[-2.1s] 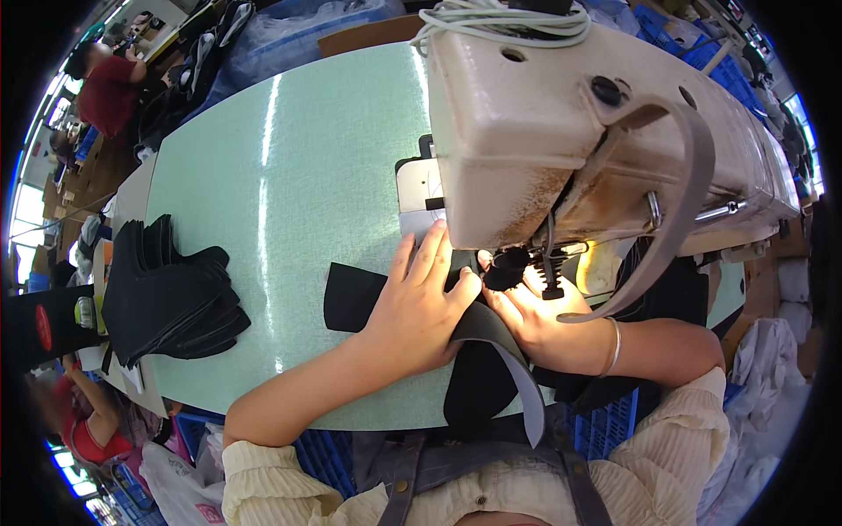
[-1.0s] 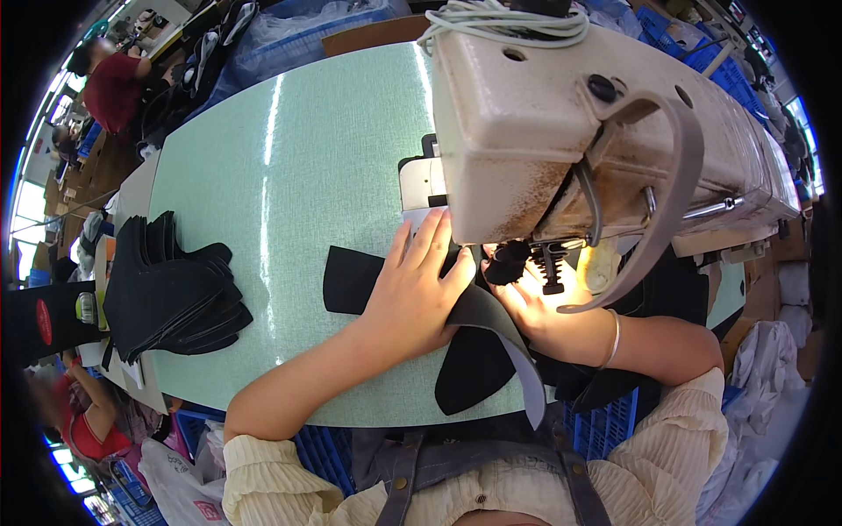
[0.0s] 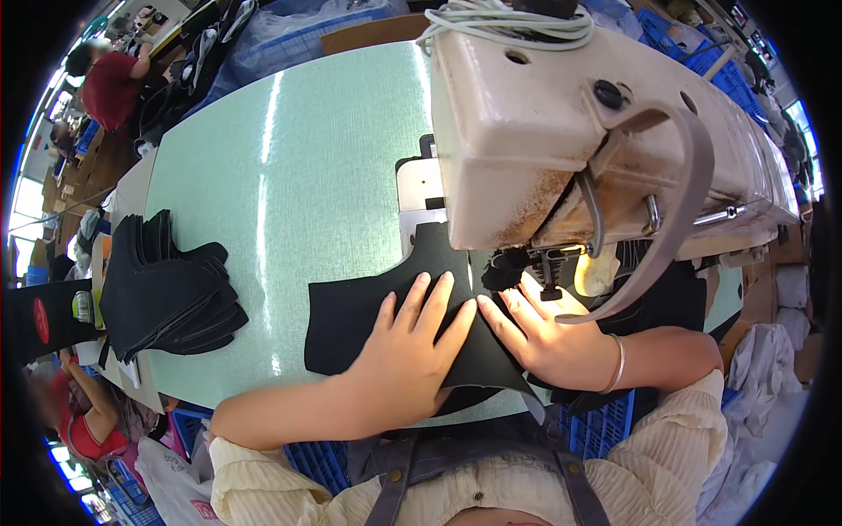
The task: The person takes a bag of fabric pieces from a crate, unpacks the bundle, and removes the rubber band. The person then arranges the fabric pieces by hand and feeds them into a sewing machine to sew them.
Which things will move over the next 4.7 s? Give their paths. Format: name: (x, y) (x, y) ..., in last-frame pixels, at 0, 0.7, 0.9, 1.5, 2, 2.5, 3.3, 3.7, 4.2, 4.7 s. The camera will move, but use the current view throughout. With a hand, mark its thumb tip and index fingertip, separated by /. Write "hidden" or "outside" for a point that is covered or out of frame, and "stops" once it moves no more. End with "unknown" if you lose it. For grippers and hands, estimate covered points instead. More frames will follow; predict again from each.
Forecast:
black fabric piece: (392, 305) (393, 265) (403, 253) (403, 233) (406, 230) (406, 219) (409, 204) (412, 186) (408, 191) (410, 176)
black fabric piece: (474, 394) (466, 359) (473, 354) (514, 315) (467, 350) (513, 317) (496, 308) (505, 288) (494, 292) (488, 282)
left hand: (440, 380)/(468, 316) (427, 330)/(465, 274) (415, 318)/(463, 282) (402, 310)/(455, 292) (435, 315)/(468, 283) (420, 306)/(462, 286) (429, 310)/(465, 281) (414, 278)/(455, 269) (423, 300)/(449, 283) (434, 288)/(454, 269)
right hand: (517, 338)/(492, 297) (519, 312)/(502, 294) (523, 302)/(518, 285) (530, 291)/(511, 266) (522, 303)/(498, 276) (522, 297)/(490, 267) (523, 290)/(516, 274) (527, 273)/(518, 259) (518, 285)/(496, 259) (518, 281)/(487, 255)

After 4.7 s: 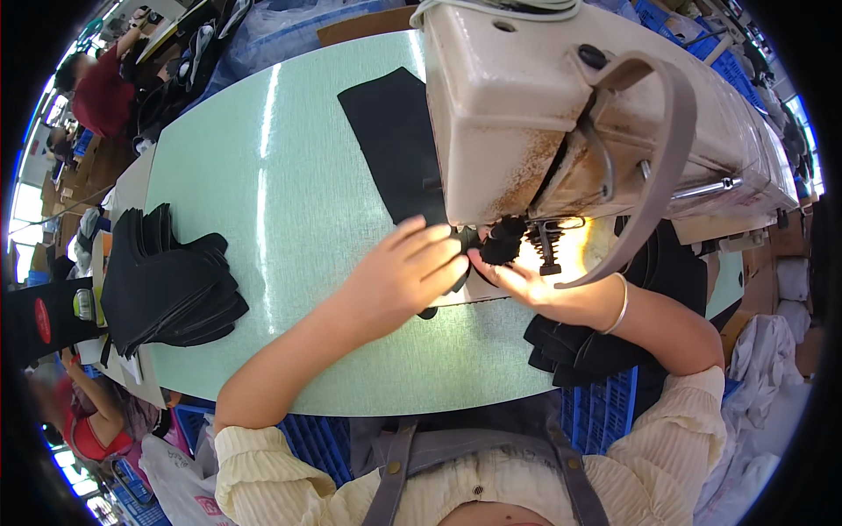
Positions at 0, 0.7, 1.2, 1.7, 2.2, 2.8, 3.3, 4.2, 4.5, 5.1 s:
black fabric piece: (405, 158) (403, 139) (397, 138) stops
black fabric piece: (487, 267) (477, 240) hidden hidden hidden hidden hidden hidden hidden hidden
left hand: (432, 273)/(452, 254) (424, 259)/(445, 244) (424, 256)/(440, 245) (422, 251)/(444, 229) (422, 250)/(441, 224) (279, 294)/(285, 276) (497, 248)/(494, 243) (481, 297)/(480, 298) (476, 347)/(476, 344) (488, 272)/(480, 261)
right hand: (517, 265)/(485, 239) (513, 267)/(491, 241) (518, 260)/(510, 246) (517, 265)/(506, 243) (512, 259)/(497, 229) (652, 317)/(654, 293) (768, 270)/(770, 250) (777, 173)/(765, 159) (788, 191)/(774, 175) (771, 197)/(760, 182)

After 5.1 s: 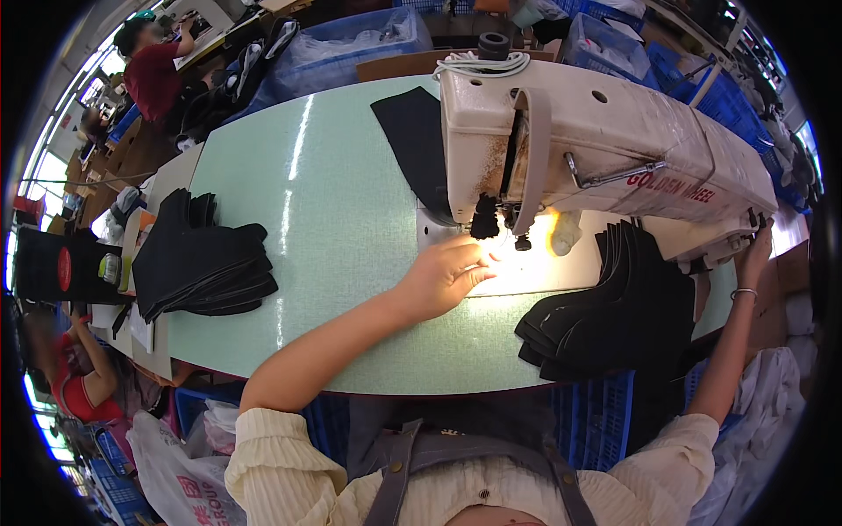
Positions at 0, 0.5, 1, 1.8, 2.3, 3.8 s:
left hand: (490, 276)/(485, 267) (503, 310)/(500, 313) (460, 327)/(475, 315) (432, 234)/(433, 231) (459, 297)/(475, 287) (459, 273)/(460, 268)
right hand: (768, 220)/(759, 208) (751, 294)/(750, 280) (486, 304)/(477, 310) (463, 243)/(478, 257) (468, 300)/(470, 313) (590, 225)/(583, 210)

